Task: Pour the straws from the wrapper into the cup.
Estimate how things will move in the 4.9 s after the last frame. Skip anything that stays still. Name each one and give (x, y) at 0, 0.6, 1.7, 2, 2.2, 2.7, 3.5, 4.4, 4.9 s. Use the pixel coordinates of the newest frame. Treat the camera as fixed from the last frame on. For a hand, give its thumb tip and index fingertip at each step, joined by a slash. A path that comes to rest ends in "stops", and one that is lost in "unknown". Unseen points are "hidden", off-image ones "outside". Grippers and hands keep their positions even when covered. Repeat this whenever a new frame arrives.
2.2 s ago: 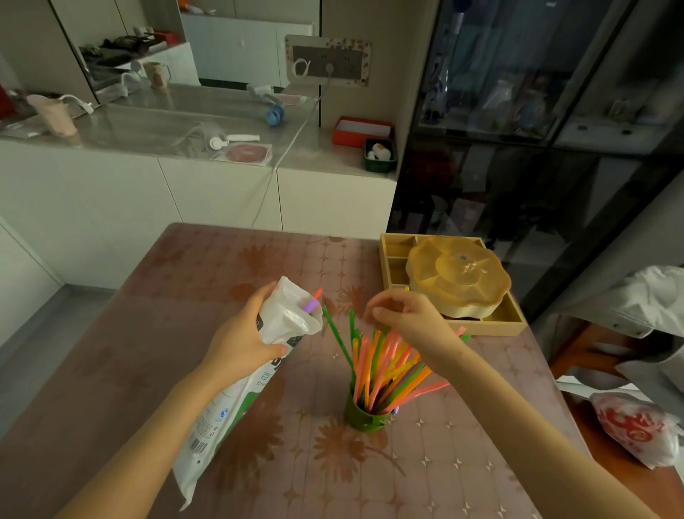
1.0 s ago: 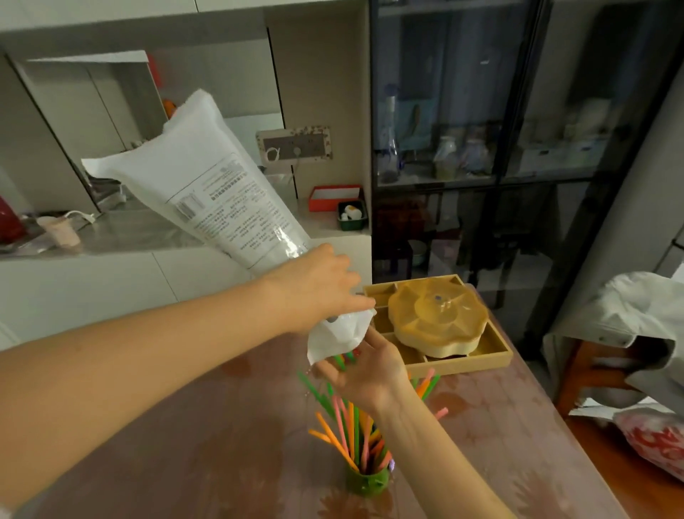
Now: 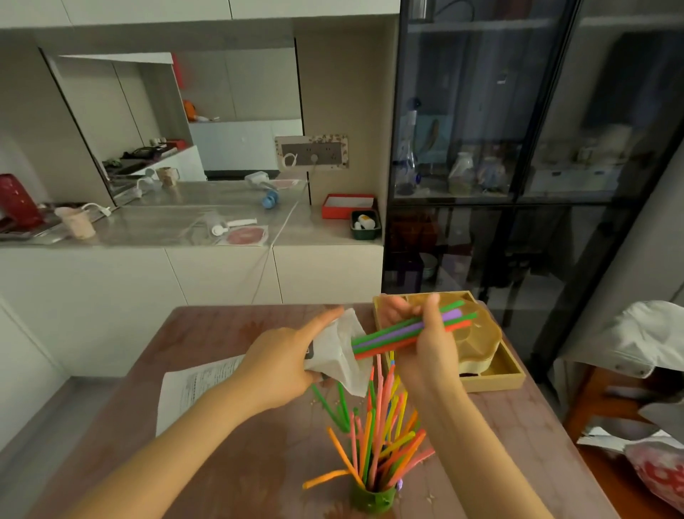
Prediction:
white plastic straw wrapper: (240, 377) (194, 458) (211, 430) (213, 417) (228, 395) (260, 325) (270, 255) (189, 292) (216, 387)
bunch of colorful straws: (411, 330) (467, 398) (377, 420) (367, 433) hidden hidden hidden hidden hidden
single green straw: hidden (277, 384) hidden hidden (315, 372) hidden hidden (419, 319) (392, 410)
left hand: (326, 367)/(343, 296) (256, 410)/(253, 341) (281, 409)/(287, 338) (285, 397)/(290, 328) (293, 391)/(300, 315) (312, 361)/(359, 284) (279, 291)/(375, 286) (210, 318)/(291, 268) (243, 398)/(239, 320)
right hand: (428, 291)/(398, 298) (479, 309)/(491, 361) (358, 373)/(370, 372) (362, 372)/(358, 362) (368, 370)/(362, 348) (366, 326)/(345, 328) (406, 314)/(368, 319) (480, 316)/(479, 317) (401, 360)/(405, 362)

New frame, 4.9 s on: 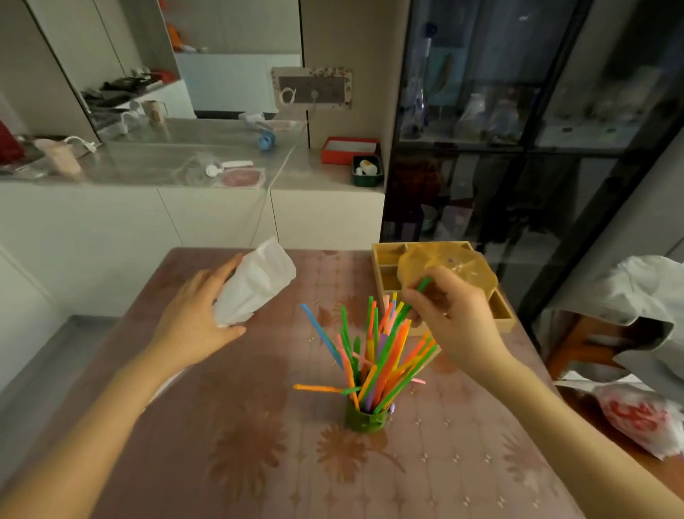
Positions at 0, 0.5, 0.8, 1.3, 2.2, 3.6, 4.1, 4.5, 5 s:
white plastic straw wrapper: (219, 316) (237, 287) (275, 273) (287, 287) (286, 290) (276, 296) (250, 307) (213, 327) (221, 320)
left hand: (246, 328)/(240, 252) (268, 300)/(260, 217) (306, 289)/(300, 208) (314, 297)/(304, 226) (308, 297)/(293, 228) (301, 299)/(283, 235) (277, 310)/(246, 233) (249, 332)/(222, 244) (272, 339)/(239, 224)
right hand: (405, 292)/(409, 293) (405, 282)/(398, 290) (448, 358)/(440, 350) (422, 375)/(425, 380) (387, 384)/(390, 390) (392, 377)/(397, 393) (441, 365)/(416, 328) (343, 377)/(350, 378) (356, 366)/(351, 349)

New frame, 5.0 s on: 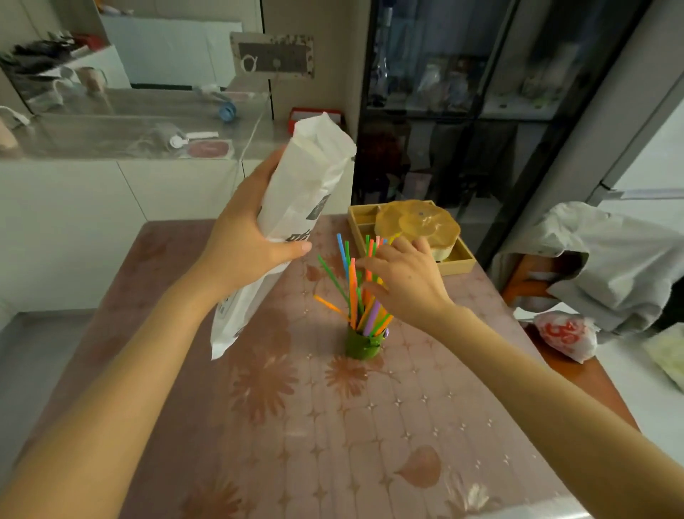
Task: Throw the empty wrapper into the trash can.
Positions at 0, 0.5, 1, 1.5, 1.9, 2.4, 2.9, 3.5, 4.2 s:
white plastic straw wrapper: (280, 230) (577, 454) outside outside outside outside outside hidden hidden
left hand: (319, 245)/(293, 148) (618, 486)/(636, 375) outside outside outside outside outside outside outside
right hand: (370, 281)/(363, 270) outside outside outside outside outside outside outside outside

